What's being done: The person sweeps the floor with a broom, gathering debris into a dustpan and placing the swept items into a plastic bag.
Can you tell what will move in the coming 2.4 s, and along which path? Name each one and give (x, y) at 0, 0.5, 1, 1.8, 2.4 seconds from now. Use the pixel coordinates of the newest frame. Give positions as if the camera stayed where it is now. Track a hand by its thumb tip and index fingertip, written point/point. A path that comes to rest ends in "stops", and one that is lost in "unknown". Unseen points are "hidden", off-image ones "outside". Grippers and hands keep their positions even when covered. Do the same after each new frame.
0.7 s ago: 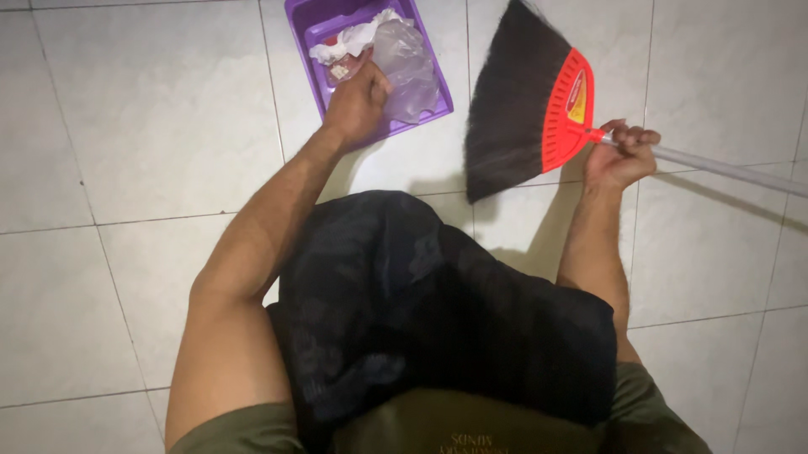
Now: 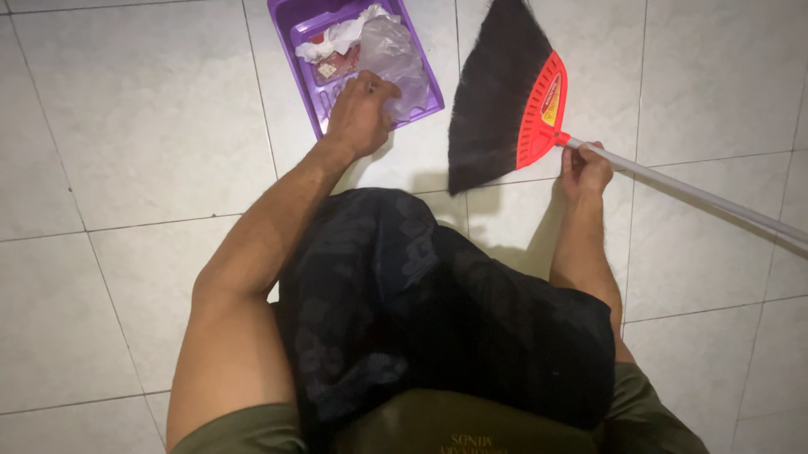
broom with black bristles, red head and gray handle: (562, 139) (559, 139) (580, 133) stops
left hand: (386, 122)/(397, 98) (375, 115)/(388, 91) (375, 93)/(383, 80) (380, 76)/(382, 33) (382, 63)/(382, 27)
right hand: (584, 149)/(595, 140) (578, 151)/(579, 149) (510, 87)/(516, 78) (408, 67)/(399, 29) (441, 11)/outside

